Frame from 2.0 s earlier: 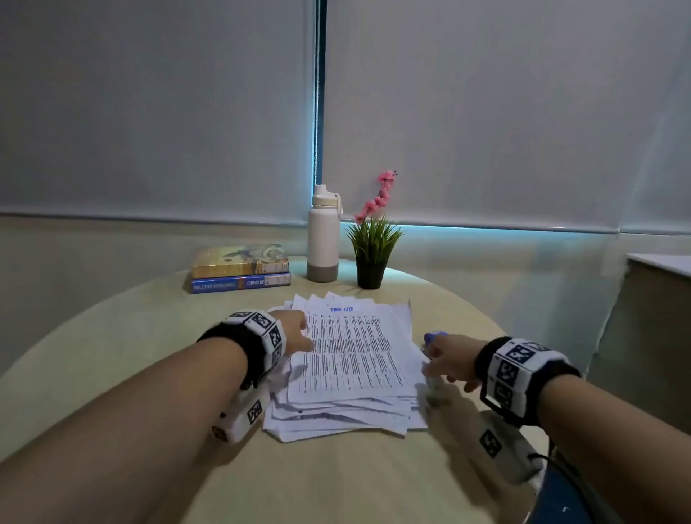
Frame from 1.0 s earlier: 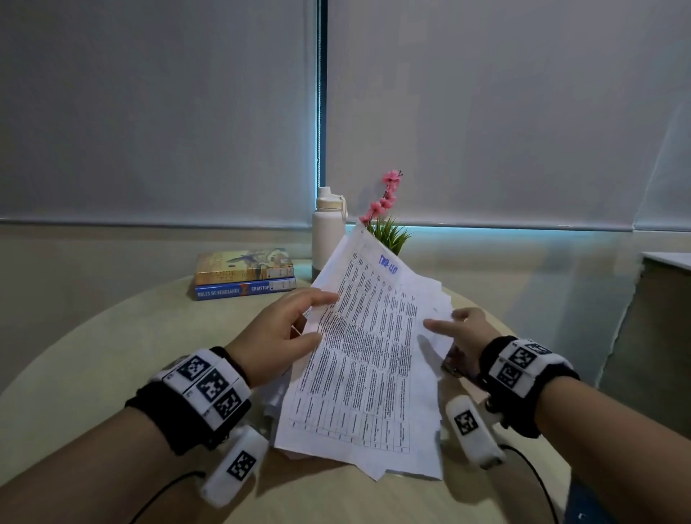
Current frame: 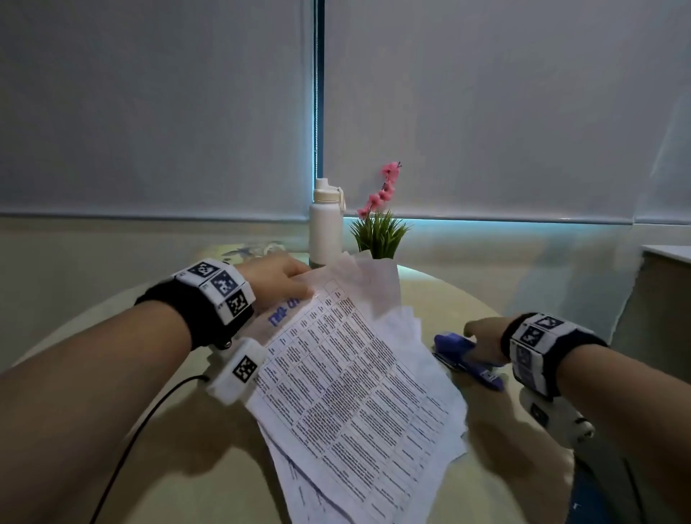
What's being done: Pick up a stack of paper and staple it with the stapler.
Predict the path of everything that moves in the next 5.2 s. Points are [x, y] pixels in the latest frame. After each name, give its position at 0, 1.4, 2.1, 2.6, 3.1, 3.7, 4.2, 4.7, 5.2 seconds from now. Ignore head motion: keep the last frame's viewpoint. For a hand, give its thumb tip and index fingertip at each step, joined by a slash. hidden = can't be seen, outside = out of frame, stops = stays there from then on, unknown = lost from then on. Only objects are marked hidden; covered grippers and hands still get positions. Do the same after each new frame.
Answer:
printed paper stack with blue handwritten heading: [351, 394] [378, 381] [391, 367] [390, 382] [392, 383] [387, 361] [387, 342] [395, 340] [379, 363]
blue stapler: [466, 359] [384, 284] [387, 286] [380, 293] [374, 288] [409, 286] [474, 325] [492, 313] [447, 298]
left hand: [313, 294]/[319, 297] [340, 276]/[342, 294] [350, 297]/[366, 217] [348, 311]/[371, 277] [355, 316]/[373, 278] [335, 305]/[354, 260] [326, 300]/[339, 267] [307, 293]/[312, 290] [382, 304]/[399, 226]
right hand: [467, 357]/[474, 343] [391, 300]/[400, 286] [392, 303]/[390, 270] [387, 313]/[379, 275] [384, 310]/[372, 267] [404, 290]/[403, 283] [465, 314]/[457, 325] [491, 314]/[463, 304] [439, 302]/[433, 294]

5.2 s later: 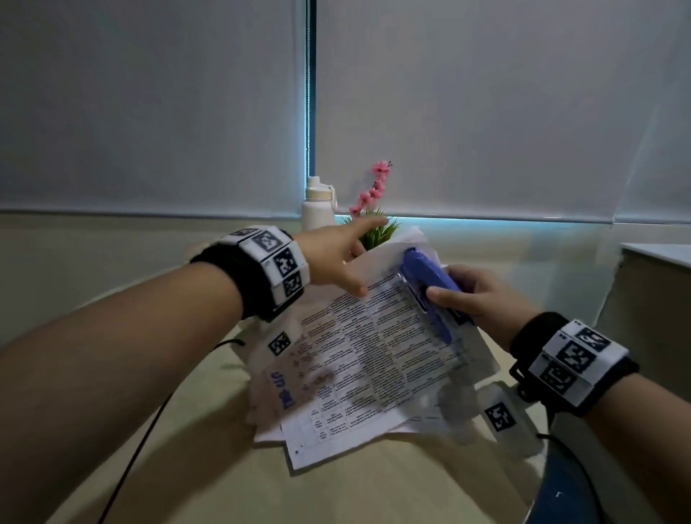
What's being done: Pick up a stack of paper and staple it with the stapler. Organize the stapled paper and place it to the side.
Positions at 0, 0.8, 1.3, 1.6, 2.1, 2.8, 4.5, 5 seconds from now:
printed paper stack with blue handwritten heading: [367, 351] [358, 369] [365, 371] [360, 360] [368, 361] [365, 366] hidden [336, 344]
blue stapler: [430, 290] [406, 281] [397, 274] [390, 269] [383, 264] [395, 281] hidden [504, 342]
left hand: [370, 296]/[387, 222] [359, 286]/[371, 249] [363, 282]/[375, 247] [367, 280]/[378, 244] [367, 282]/[376, 246] [363, 286]/[370, 249] unknown
right hand: [423, 293]/[418, 287] [404, 290]/[407, 268] [395, 286]/[399, 264] [390, 283]/[394, 257] [380, 276]/[385, 247] [386, 273]/[390, 266] unknown

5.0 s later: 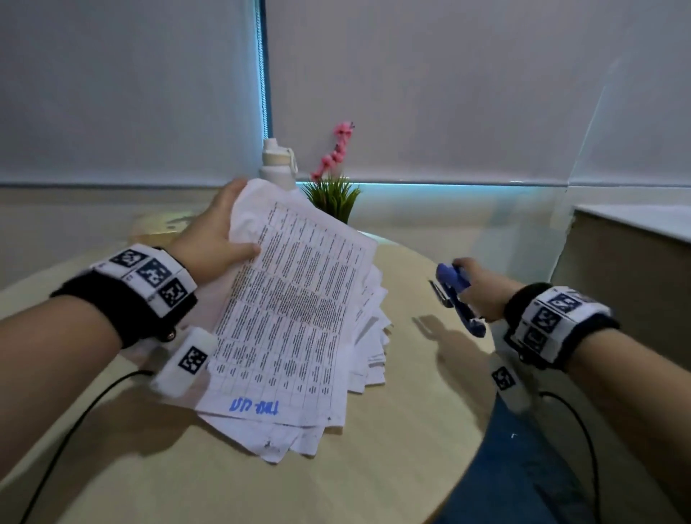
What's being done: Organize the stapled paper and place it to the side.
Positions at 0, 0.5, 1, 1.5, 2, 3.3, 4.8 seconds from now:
printed paper stack with blue handwritten heading: [292, 308] [291, 306] [311, 297] [342, 206] [309, 269] [324, 294] [326, 300]
blue stapler: [458, 297] [440, 317] [446, 326] stops
left hand: [259, 252]/[248, 183] [260, 248]/[268, 214] [284, 223]/[286, 178] [283, 220]/[289, 221] [252, 225]/[256, 214] [248, 229]/[259, 219] [273, 219]/[275, 201]
right hand: [461, 288]/[454, 268] [422, 289]/[436, 274] [351, 245]/[349, 241] [389, 246]/[389, 231] [407, 254]/[391, 232] [382, 264]/[370, 244] [401, 222]/[388, 216]

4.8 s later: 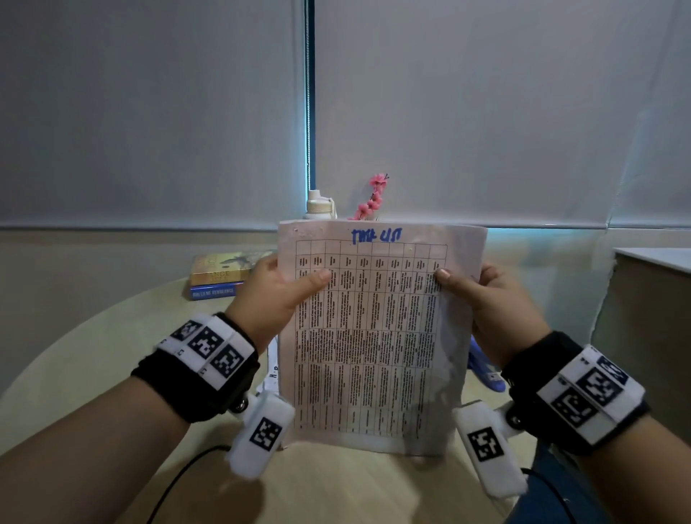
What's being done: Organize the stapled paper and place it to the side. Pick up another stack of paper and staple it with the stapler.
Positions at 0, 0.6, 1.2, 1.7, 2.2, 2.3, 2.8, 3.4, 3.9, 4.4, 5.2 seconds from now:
printed paper stack with blue handwritten heading: [373, 340] [346, 328] [375, 335] [379, 338] [394, 350] [391, 351] [308, 324] [308, 325] [358, 312] [294, 323] [159, 344]
blue stapler: [486, 367] [471, 361] [455, 121] [364, 160] [344, 163] [345, 164] [480, 248] [469, 370] [475, 374] [481, 377] [481, 377]
left hand: [329, 270]/[330, 254] [304, 267]/[311, 256] [343, 262]/[348, 265] [346, 267]/[359, 265] [357, 274]/[358, 285] [354, 277]/[353, 286] [259, 262]/[265, 258] [255, 267]/[263, 258] [302, 292]/[309, 281] unknown
right hand: [440, 277]/[427, 268] [454, 338]/[479, 345] [425, 111]/[433, 124] [332, 131]/[353, 128] [308, 125]/[332, 135] [309, 129]/[332, 136] [462, 242]/[468, 243] [453, 368]/[477, 364] [414, 320]/[407, 307] unknown

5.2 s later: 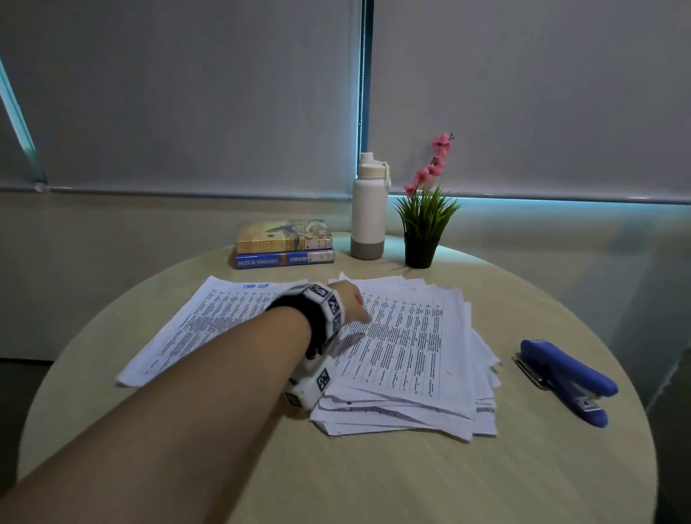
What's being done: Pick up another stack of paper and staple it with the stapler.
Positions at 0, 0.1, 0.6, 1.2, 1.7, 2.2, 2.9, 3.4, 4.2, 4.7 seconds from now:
blue stapler: [566, 379] [566, 379] [566, 379] [566, 379] [559, 375] [552, 372] [494, 254] [477, 253] [458, 249] [451, 240]
printed paper stack marked H.R.: hidden hidden hidden [480, 290] [477, 335] [429, 328] [464, 355] [457, 364] [443, 373] [442, 370]

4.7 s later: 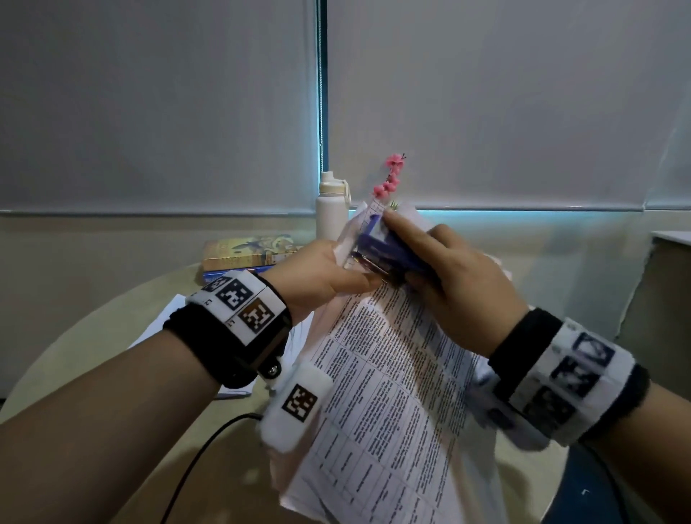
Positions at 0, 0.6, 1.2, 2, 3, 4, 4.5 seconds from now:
blue stapler: [391, 251] [399, 246] [395, 243] [468, 314] [452, 246] [431, 264] [413, 268]
printed paper stack marked H.R.: [389, 362] [380, 366] [397, 387] [353, 256] [372, 325] [382, 374] [368, 390]
left hand: [373, 285]/[379, 272] [373, 277]/[377, 267] [396, 311]/[395, 294] [295, 240]/[307, 230] [389, 256]/[383, 244] [400, 286]/[384, 276] [395, 297]/[386, 285]
right hand: [407, 274]/[381, 213] [406, 269]/[398, 198] [392, 254]/[397, 190] [462, 313]/[453, 307] [460, 267]/[452, 237] [445, 283]/[424, 230] [428, 282]/[409, 237]

